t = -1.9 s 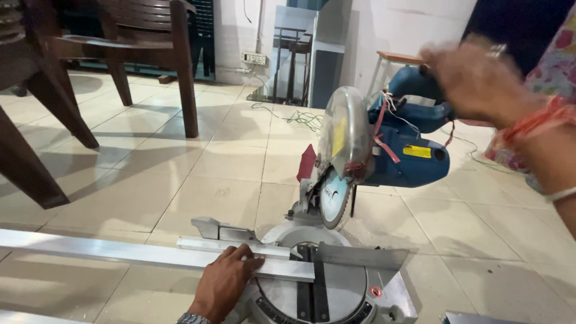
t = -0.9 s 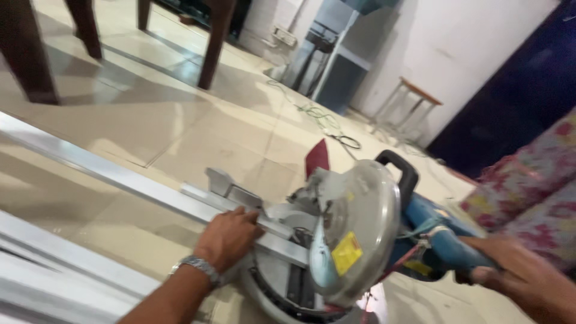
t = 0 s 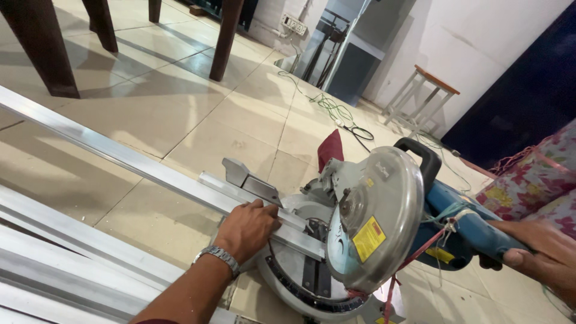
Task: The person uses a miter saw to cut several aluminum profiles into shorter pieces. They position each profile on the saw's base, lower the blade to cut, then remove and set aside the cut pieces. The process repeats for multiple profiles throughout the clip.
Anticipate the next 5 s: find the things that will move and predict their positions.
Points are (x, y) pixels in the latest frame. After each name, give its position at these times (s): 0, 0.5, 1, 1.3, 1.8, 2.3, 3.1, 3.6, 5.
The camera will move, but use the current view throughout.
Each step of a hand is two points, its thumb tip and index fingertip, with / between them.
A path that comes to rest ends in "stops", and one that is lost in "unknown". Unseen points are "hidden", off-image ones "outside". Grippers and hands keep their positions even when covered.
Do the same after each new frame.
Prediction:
right hand: (497, 248)/(480, 245) (488, 257)/(475, 244) (492, 249)/(483, 247) (494, 249)/(481, 244) (485, 258)/(473, 241) (486, 256)/(478, 248) stops

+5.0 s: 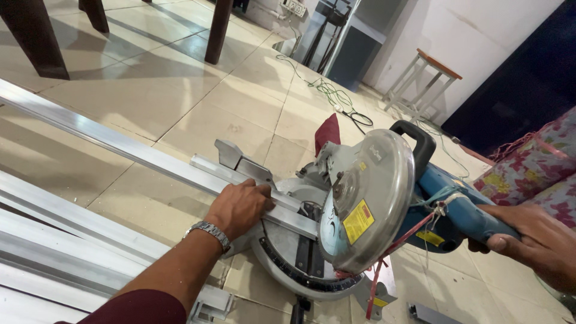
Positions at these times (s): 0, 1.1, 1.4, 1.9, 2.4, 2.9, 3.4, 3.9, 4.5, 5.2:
blue and grey miter saw: (387, 203) (383, 205) (384, 205) (383, 204) (384, 204) (382, 205) (386, 198) (391, 192) (383, 205) (380, 208)
right hand: (480, 236)/(470, 224) (479, 241)/(472, 235) (479, 240)/(471, 231) (477, 238)/(470, 226) (476, 237)/(471, 227) (468, 241)/(466, 231) (491, 229)/(480, 221) (483, 205)/(500, 216) (465, 233)/(479, 237) (459, 240)/(469, 239)

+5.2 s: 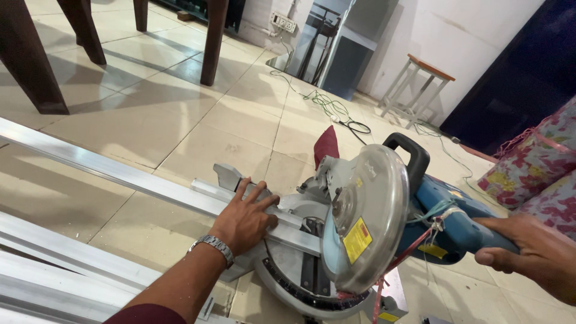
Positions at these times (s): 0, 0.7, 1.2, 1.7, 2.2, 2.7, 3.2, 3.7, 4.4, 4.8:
blue and grey miter saw: (383, 220) (382, 221) (380, 223) (379, 225) (379, 226) (383, 220) (401, 176) (423, 145) (417, 142) (417, 142)
long aluminum profile: (142, 181) (139, 181) (137, 180) (137, 180) (136, 180) (137, 180) (142, 181) (158, 182) (155, 189) (164, 208)
left hand: (267, 230)/(270, 228) (267, 229)/(269, 230) (268, 227)/(269, 229) (268, 227)/(268, 230) (268, 228)/(268, 231) (267, 228)/(268, 230) (269, 228)/(268, 230) (278, 227)/(275, 227) (276, 239)/(279, 223) (280, 274)/(278, 252)
right hand: (465, 249)/(476, 246) (464, 254)/(468, 247) (462, 260)/(464, 252) (462, 266)/(463, 258) (463, 268)/(462, 256) (481, 257)/(470, 239) (519, 138)/(507, 141) (526, 113)/(543, 87) (505, 284)/(505, 270) unknown

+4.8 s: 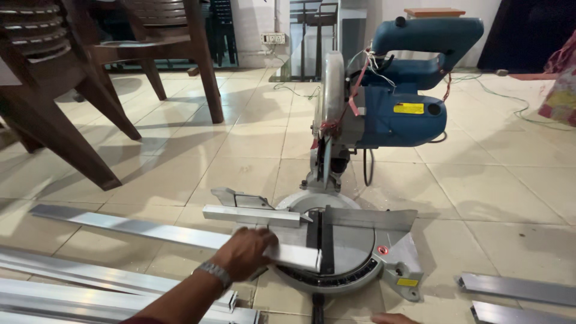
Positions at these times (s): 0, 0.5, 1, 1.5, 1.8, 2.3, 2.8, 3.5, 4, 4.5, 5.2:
long aluminum profile: (169, 234) (178, 273) (182, 272) (175, 272) (175, 271) (180, 268) (199, 261) (197, 258) (193, 256) (196, 255) (199, 257)
left hand: (277, 264)/(274, 246) outside/(285, 295) (289, 322)/(288, 303) (291, 323)/(286, 307) (291, 323)/(285, 306) (294, 313)/(294, 297) (283, 297)/(290, 270) (287, 289)/(287, 282) (287, 281)/(288, 279) (286, 277)/(285, 277) (285, 302)/(294, 272)

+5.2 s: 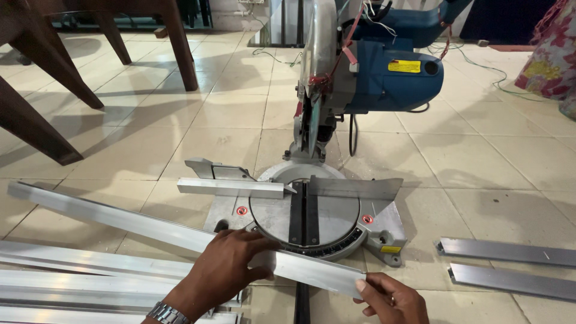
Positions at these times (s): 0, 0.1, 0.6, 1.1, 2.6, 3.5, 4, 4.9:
long aluminum profile: (173, 234) (174, 234) (176, 236) (176, 235) (441, 32) hidden (243, 253) (198, 238)
left hand: (270, 276)/(278, 246) (271, 276)/(280, 246) (272, 276)/(280, 247) (252, 234)/(234, 212) (571, 160)/(543, 110) unknown
right hand: (360, 280)/(359, 279) (362, 278)/(360, 280) (369, 275)/(365, 284) (357, 284)/(365, 272) (411, 298)/(399, 264) (431, 255)/(421, 257) outside/(495, 235) (391, 281)/(394, 245)

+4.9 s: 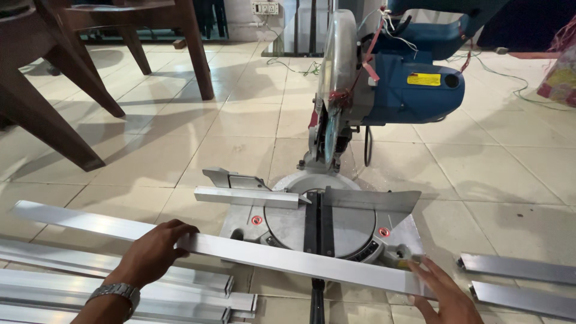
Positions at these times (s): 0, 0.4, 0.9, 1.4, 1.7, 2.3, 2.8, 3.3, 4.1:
long aluminum profile: (214, 247) (214, 243) (209, 237) (199, 226) (175, 209) (151, 205) (145, 195) (147, 197) (156, 197)
left hand: (187, 253)/(196, 231) (204, 252)/(211, 228) (250, 256)/(255, 236) (233, 242)/(245, 223) (210, 222)/(229, 211) (235, 216)/(243, 210) (227, 210)/(238, 205) (237, 209)/(245, 207) (259, 216)/(264, 208)
right hand: (409, 297)/(411, 259) (408, 289)/(423, 267) (393, 284)/(404, 264) (378, 274)/(386, 246) (350, 253)/(352, 236) (315, 224)/(322, 215) (307, 221)/(316, 213) (308, 218)/(318, 208) (308, 218)/(318, 205)

